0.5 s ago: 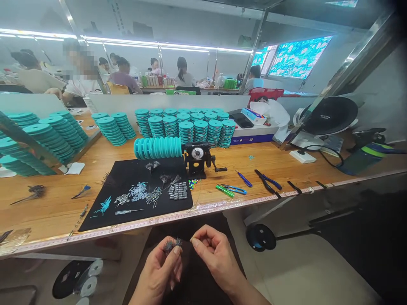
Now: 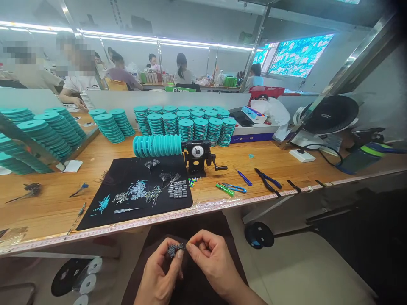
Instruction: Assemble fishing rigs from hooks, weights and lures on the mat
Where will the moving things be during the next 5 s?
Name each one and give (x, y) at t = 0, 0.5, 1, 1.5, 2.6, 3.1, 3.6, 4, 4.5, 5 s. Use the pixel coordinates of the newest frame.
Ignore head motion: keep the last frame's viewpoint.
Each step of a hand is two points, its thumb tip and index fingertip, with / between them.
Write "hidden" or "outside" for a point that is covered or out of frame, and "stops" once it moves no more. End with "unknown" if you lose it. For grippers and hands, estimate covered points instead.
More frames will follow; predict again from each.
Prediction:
bundle of small black rig beads on wires: (174, 249) (167, 250) (168, 249) (168, 248) (170, 247) (170, 247) (173, 251) (161, 254) (142, 241) (169, 193)
left hand: (186, 248)/(183, 257) (182, 246)/(178, 262) (181, 245)/(178, 258) (181, 245)/(179, 257) (181, 245)/(181, 255) (183, 245)/(181, 257) (190, 247)/(187, 258) (185, 251)/(183, 258) (172, 237)/(169, 248) (181, 196)/(178, 189)
right hand: (187, 246)/(189, 254) (189, 244)/(185, 249) (188, 246)/(184, 251) (187, 246)/(184, 251) (190, 243)/(183, 250) (189, 248)/(181, 250) (192, 235)/(190, 244) (187, 252)/(183, 250) (200, 245)/(197, 246) (206, 222)/(208, 227)

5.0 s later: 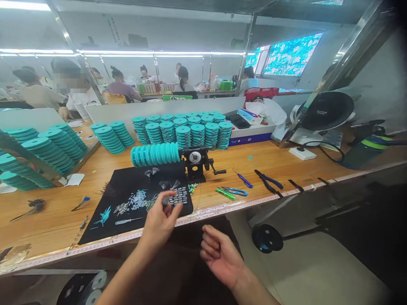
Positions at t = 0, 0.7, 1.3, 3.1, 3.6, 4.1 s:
bundle of small black rig beads on wires: (167, 201) (176, 183) stops
left hand: (179, 203)/(176, 195) (206, 255)/(214, 255) (199, 267)/(205, 266) (136, 190)/(136, 193) (165, 183)/(162, 183) unknown
right hand: (206, 227)/(208, 233) (216, 218)/(216, 221) (203, 231)/(208, 238) (182, 262)/(190, 268) unknown

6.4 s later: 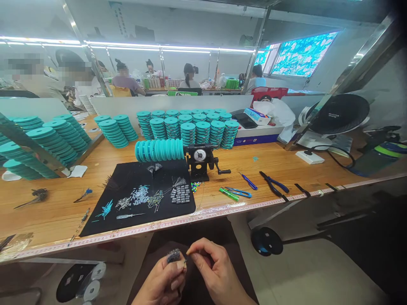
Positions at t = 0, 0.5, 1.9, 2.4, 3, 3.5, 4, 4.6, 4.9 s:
bundle of small black rig beads on wires: (174, 256) (176, 256) (160, 256) (164, 233) (173, 185) (170, 181) stops
left hand: (184, 260)/(177, 278) (184, 262)/(178, 276) (183, 252)/(178, 264) (190, 230)/(184, 241) (181, 190)/(176, 179) (130, 205)/(130, 209) (145, 199)/(149, 201) (137, 193)/(138, 196) (133, 200)/(134, 203)
right hand: (192, 253)/(188, 259) (190, 260)/(185, 264) (196, 257)/(196, 260) (199, 244)/(198, 250) (216, 225)/(214, 229) (197, 239)/(198, 247) (191, 253)/(196, 261) (189, 260)/(193, 265) (187, 262)/(192, 266)

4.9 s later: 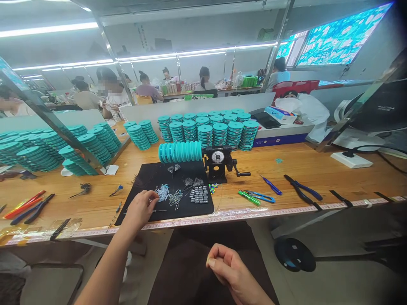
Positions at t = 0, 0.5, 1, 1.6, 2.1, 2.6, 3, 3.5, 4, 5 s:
left hand: (157, 198)/(157, 201) (160, 199)/(161, 203) (202, 244)/(201, 243) (207, 249)/(207, 253) (207, 251)/(208, 256) (209, 253)/(211, 259) (209, 253)/(210, 260) (208, 251)/(209, 260) (208, 257)/(210, 261) (209, 248)/(211, 246)
right hand: (208, 261)/(213, 266) (209, 260)/(214, 267) (211, 261)/(219, 271) (214, 266)/(219, 276) (213, 267)/(219, 276) (214, 266)/(218, 276) (214, 266)/(219, 277) (214, 266)/(220, 277) (210, 255)/(214, 267) (210, 256)/(212, 262)

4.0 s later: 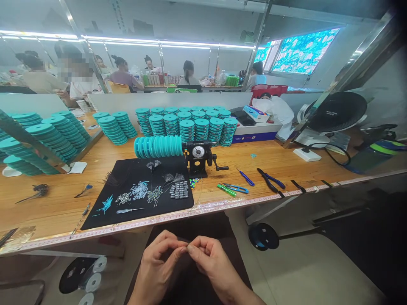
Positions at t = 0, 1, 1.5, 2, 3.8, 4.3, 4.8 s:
blue thread snips: (237, 188) (237, 188) (237, 188) (237, 184) (204, 246) (206, 247) (208, 245)
left hand: (185, 248)/(188, 252) (185, 239)/(189, 238) unknown
right hand: (187, 246)/(191, 257) (186, 247)/(188, 253) (228, 195)/(226, 199) (242, 186)/(238, 187) (207, 242)/(208, 265) stops

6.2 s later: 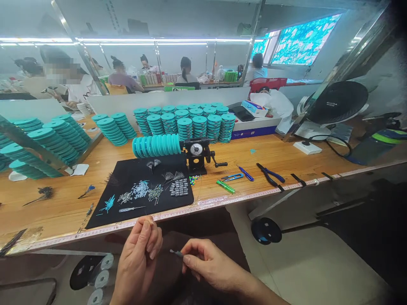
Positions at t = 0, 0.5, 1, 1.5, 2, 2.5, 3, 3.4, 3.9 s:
fishing line rig with grey weight: (177, 253) (171, 253) (167, 252) (169, 255) (168, 253) (169, 253) (168, 253) (166, 252) (164, 253)
left hand: (153, 221)/(152, 231) (171, 238)/(169, 244) (162, 231)/(163, 237) (162, 234)/(163, 237) unknown
right hand: (183, 258)/(181, 263) (188, 255)/(183, 247) (192, 258)/(188, 260) (187, 261)/(183, 262) (178, 262)/(170, 266) (187, 260)/(188, 272) (177, 256)/(172, 260) (180, 260)/(171, 256) (176, 260)/(176, 261)

